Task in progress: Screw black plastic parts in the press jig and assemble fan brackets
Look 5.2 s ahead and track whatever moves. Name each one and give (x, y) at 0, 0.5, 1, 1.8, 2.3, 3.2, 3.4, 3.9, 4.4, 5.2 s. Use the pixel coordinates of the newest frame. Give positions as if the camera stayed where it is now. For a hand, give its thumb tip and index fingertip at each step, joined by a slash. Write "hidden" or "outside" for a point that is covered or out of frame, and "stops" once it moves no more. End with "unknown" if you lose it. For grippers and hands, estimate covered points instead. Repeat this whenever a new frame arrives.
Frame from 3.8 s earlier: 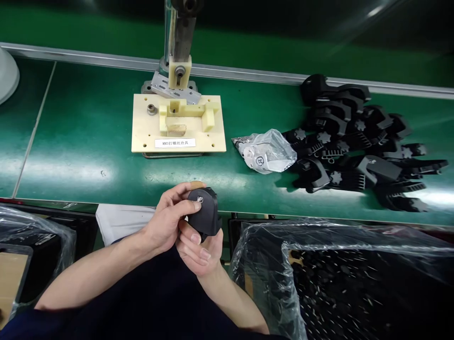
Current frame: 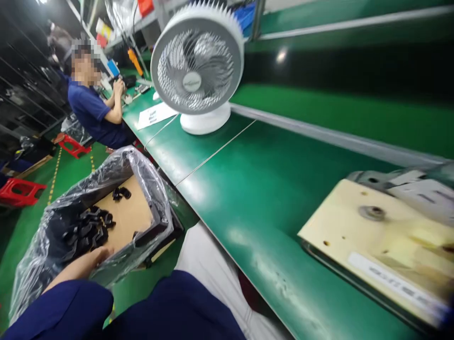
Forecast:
black curved plastic bracket: hidden hidden (125, 180) (241, 308) hidden outside stops

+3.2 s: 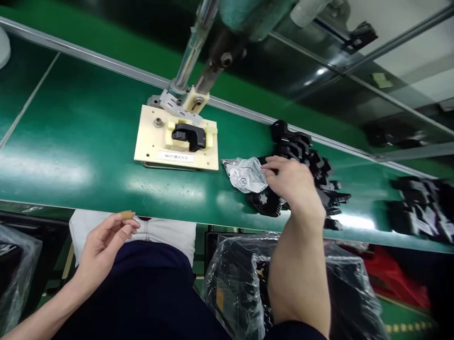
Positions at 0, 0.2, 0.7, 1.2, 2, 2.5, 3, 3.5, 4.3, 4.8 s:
small metal fastener: hidden hidden (267, 180) (236, 213) (171, 216) (182, 214) (180, 214) (174, 215) (170, 215) (175, 182)
left hand: (132, 224)/(134, 217) (150, 233)/(152, 227) (152, 230)/(152, 223) (188, 224)/(191, 214) (172, 208)/(163, 197) (165, 216)/(163, 205) (166, 214)/(172, 204) (170, 213)/(179, 206) (167, 210)/(170, 190) (173, 180)/(180, 164)
right hand: (263, 169)/(258, 169) (247, 177)/(243, 175) (269, 176)/(264, 176) (242, 205)/(240, 207) (174, 218)/(172, 214) (183, 210)/(183, 214) (183, 214)/(180, 211) (178, 214)/(177, 201) (173, 212)/(172, 217) (176, 181)/(173, 186)

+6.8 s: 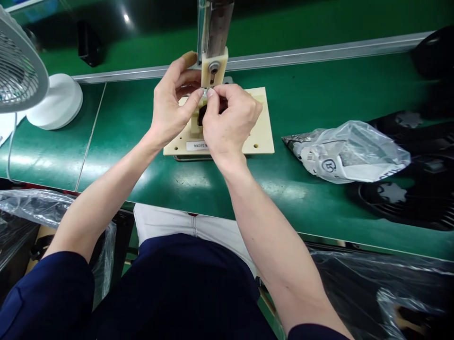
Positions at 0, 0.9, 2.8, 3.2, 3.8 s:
right hand: (209, 87)/(201, 95) (217, 94)/(209, 98) unknown

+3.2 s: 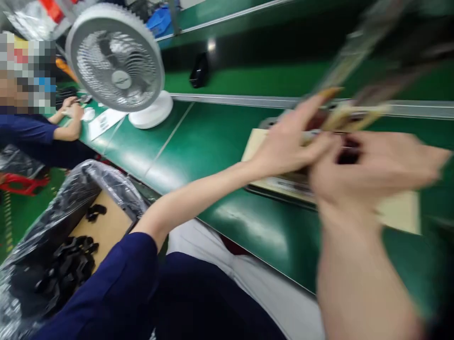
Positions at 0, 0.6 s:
left hand: (330, 122)/(333, 118) (345, 133)/(341, 79)
right hand: (313, 135)/(321, 140) (340, 134)/(323, 141)

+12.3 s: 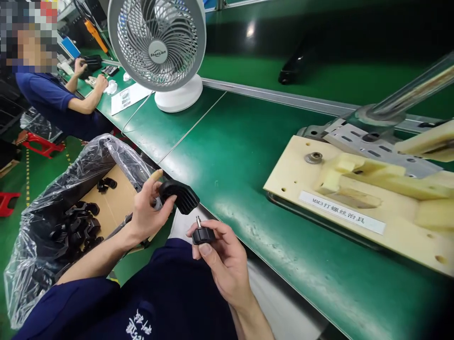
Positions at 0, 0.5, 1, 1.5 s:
black curved plastic bracket: (179, 195) (193, 206) (205, 225) (270, 251)
black screw knob: (203, 234) (208, 235) (217, 239) (270, 264)
left hand: (171, 193)/(162, 170) (192, 201)/(189, 174) (201, 221)/(219, 195) (245, 266)/(258, 225)
right hand: (202, 241)/(199, 223) (206, 239)/(201, 224) (216, 244)/(223, 227) (278, 275)/(263, 238)

